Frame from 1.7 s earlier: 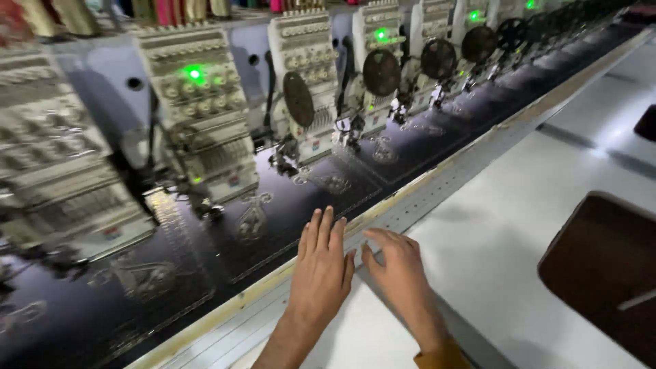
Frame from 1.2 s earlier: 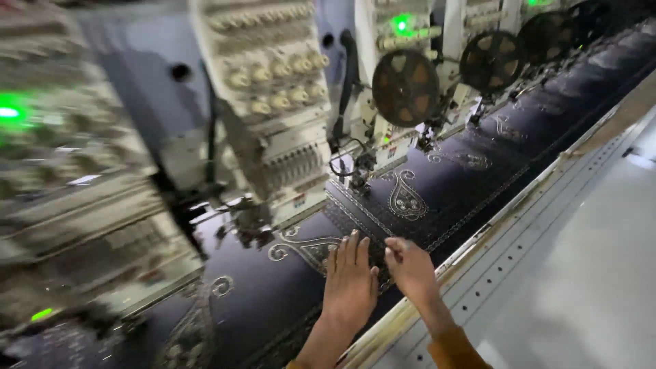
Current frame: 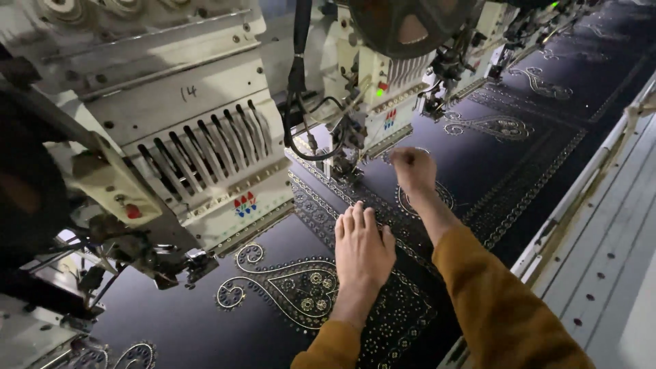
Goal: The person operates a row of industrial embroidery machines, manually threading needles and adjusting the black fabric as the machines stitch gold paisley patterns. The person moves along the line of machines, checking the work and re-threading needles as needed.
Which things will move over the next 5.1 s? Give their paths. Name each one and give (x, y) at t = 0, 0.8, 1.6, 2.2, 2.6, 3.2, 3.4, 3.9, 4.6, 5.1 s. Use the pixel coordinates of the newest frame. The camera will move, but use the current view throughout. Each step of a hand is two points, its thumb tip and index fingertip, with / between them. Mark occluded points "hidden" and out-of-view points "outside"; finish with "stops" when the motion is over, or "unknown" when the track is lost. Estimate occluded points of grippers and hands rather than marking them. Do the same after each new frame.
left hand: (388, 230)/(372, 214) (388, 358)/(366, 297) outside outside outside outside outside outside unknown
right hand: (393, 155)/(394, 161) (372, 283)/(393, 251) outside outside outside outside outside outside unknown

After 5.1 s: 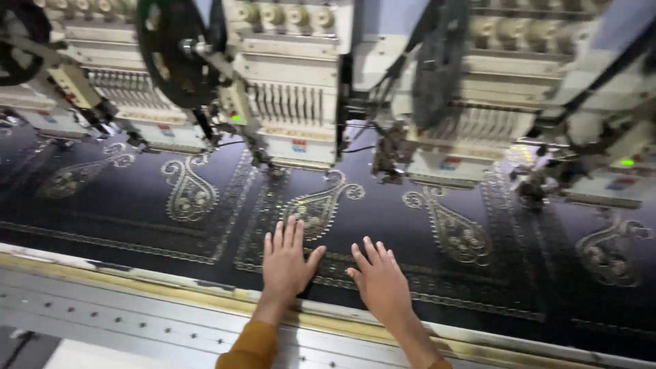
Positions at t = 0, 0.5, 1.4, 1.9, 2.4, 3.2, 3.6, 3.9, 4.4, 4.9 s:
left hand: (323, 248)/(300, 220) (370, 261)/(343, 231) (330, 238)/(312, 216) (317, 239)/(302, 217) (313, 234)/(296, 218) (338, 199)/(343, 200) (327, 246)/(339, 249) (310, 225)/(323, 225) (276, 247)/(288, 241) outside
right hand: (349, 271)/(354, 246) (375, 272)/(376, 249) (337, 203)/(338, 201) (329, 192)/(334, 193) (339, 199)/(342, 198) (332, 213)/(336, 219) (340, 193)/(342, 195) (334, 174)/(327, 172) (317, 200)/(315, 211) outside

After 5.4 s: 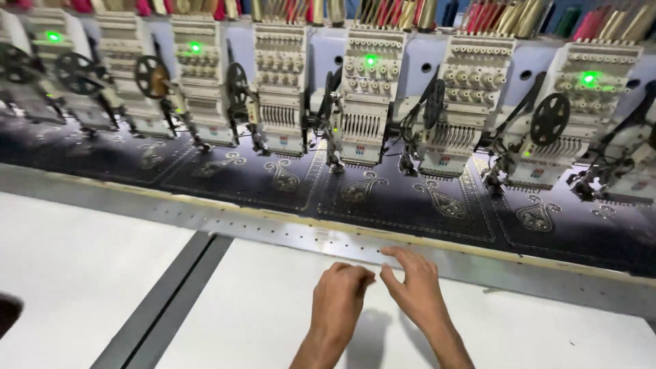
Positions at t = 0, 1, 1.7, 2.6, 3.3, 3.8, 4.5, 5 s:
left hand: (369, 280)/(372, 278) outside outside outside/(74, 351) (268, 204)/(269, 193) (339, 197)/(331, 179) (342, 187)/(335, 172) (337, 197)/(328, 178)
right hand: (385, 267)/(381, 253) outside outside outside (300, 208)/(308, 205) (345, 192)/(357, 183) (378, 165)/(378, 167) (380, 150)/(380, 149)

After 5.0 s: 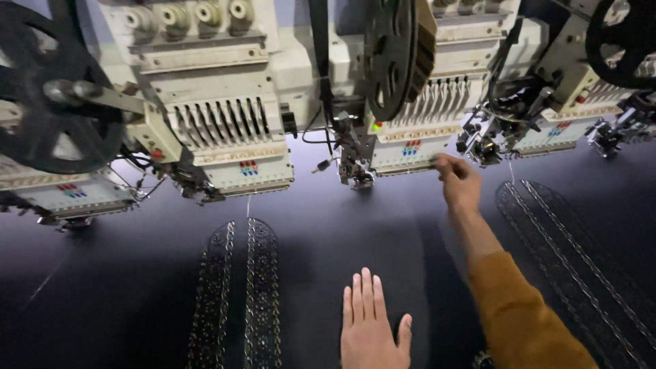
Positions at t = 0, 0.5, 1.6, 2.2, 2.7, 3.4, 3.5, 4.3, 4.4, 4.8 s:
left hand: (409, 315)/(375, 277) (406, 332)/(369, 294) (395, 344)/(362, 302) (334, 296)/(308, 263) (292, 319)/(269, 280) (123, 341)/(110, 338) (141, 339)/(140, 344) (228, 358)/(240, 358) (221, 335)/(234, 333) (223, 268)/(212, 252)
right hand: (441, 163)/(437, 158) (387, 181)/(396, 175) (376, 240)/(378, 225) (377, 240)/(375, 235) (336, 273)/(356, 247) (194, 327)/(217, 285) (209, 312)/(226, 277) (277, 210)/(274, 212) (285, 205)/(283, 207) (289, 199)/(292, 202)

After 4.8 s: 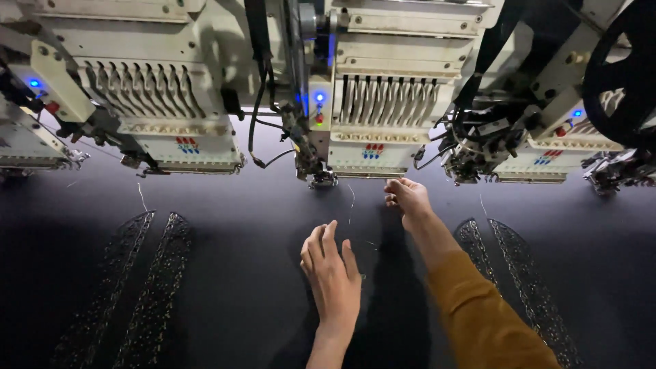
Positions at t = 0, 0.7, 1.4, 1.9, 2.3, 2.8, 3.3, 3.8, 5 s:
loose white thread: (352, 205) (396, 220) (392, 245) (393, 241) (390, 244) (384, 250) (378, 354) (325, 240) (272, 289)
left hand: (345, 243)/(335, 225) (366, 271)/(397, 238) (386, 277)/(405, 270) (398, 270)/(399, 257) (390, 269)/(397, 271) (393, 274)/(384, 284) outside (292, 216)/(293, 215) (337, 293)/(327, 314)
right hand: (386, 182)/(390, 185) (396, 264)/(401, 265) (396, 189)/(393, 191) (403, 176)/(396, 176) (399, 171)/(398, 169) (405, 248)/(396, 236) (387, 298)/(394, 264) (328, 264)/(339, 238) (359, 181)/(365, 180)

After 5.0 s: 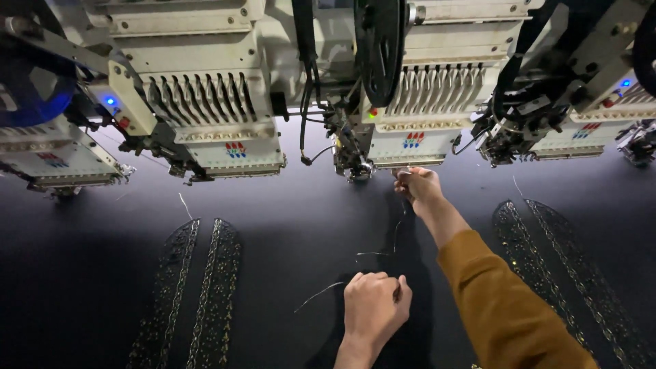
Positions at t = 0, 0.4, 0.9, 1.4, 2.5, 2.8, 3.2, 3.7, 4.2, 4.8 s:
loose white thread: (343, 281) (342, 283) (369, 286) (375, 245) (465, 264) (461, 264) (463, 264) (470, 267) (464, 266) (455, 269)
short white thread tail: (518, 187) (518, 187) (518, 187) (518, 187) (510, 184) (507, 187) (502, 193) (494, 191) stops
left hand: (402, 281)/(394, 303) (381, 258)/(388, 265) (407, 296)/(412, 313) (385, 273)/(392, 274) (499, 278)/(499, 289) (503, 286)/(504, 289) (497, 284)/(500, 292) (503, 287)/(501, 294) (500, 285)/(497, 296) (486, 283)/(492, 295)
right hand: (398, 173)/(404, 171) (424, 246)/(405, 237) (411, 194)/(396, 202) (398, 154)/(404, 166) (527, 190)/(529, 198) (513, 192)/(516, 201) (528, 186)/(531, 190) (516, 198)/(522, 200) (523, 191)/(521, 194) (510, 194)/(533, 204)

